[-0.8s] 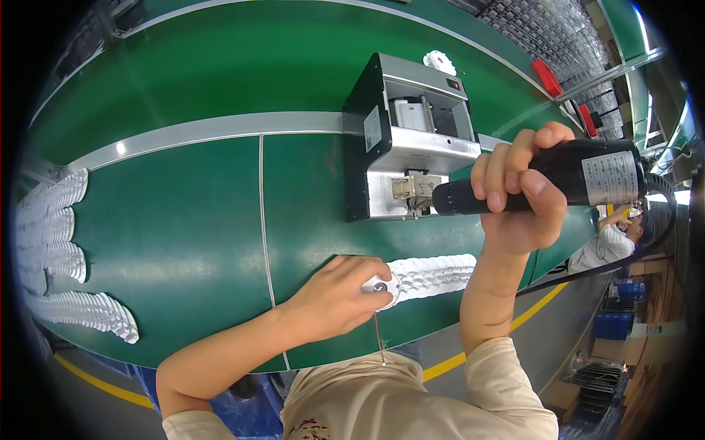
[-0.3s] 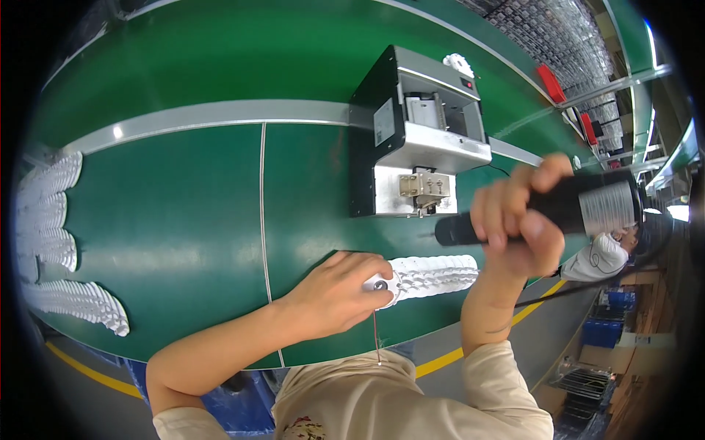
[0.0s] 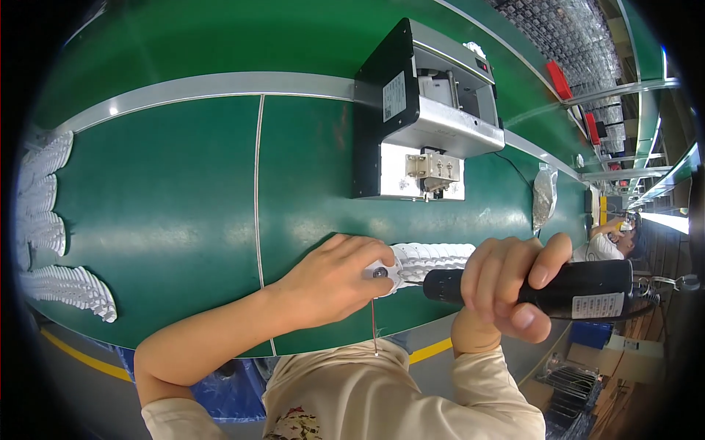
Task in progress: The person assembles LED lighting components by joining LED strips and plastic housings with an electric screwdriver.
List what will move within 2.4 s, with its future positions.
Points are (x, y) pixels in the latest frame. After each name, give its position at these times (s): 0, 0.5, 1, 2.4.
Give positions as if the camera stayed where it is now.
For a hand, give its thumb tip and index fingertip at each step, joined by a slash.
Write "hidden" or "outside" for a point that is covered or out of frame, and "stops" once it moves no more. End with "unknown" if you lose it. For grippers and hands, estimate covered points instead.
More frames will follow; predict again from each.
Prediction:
black electric screwdriver: (531, 288) (518, 313) (503, 333) (571, 266)
round white LED housing with wire: (380, 274) (380, 275) (378, 275) (269, 40)
left hand: (366, 299)/(386, 288) (368, 300)/(386, 289) (364, 301)/(385, 289) (270, 273)/(225, 209)
right hand: (515, 316)/(544, 269) (475, 340)/(507, 301) (450, 354)/(483, 327) (561, 273)/(574, 241)

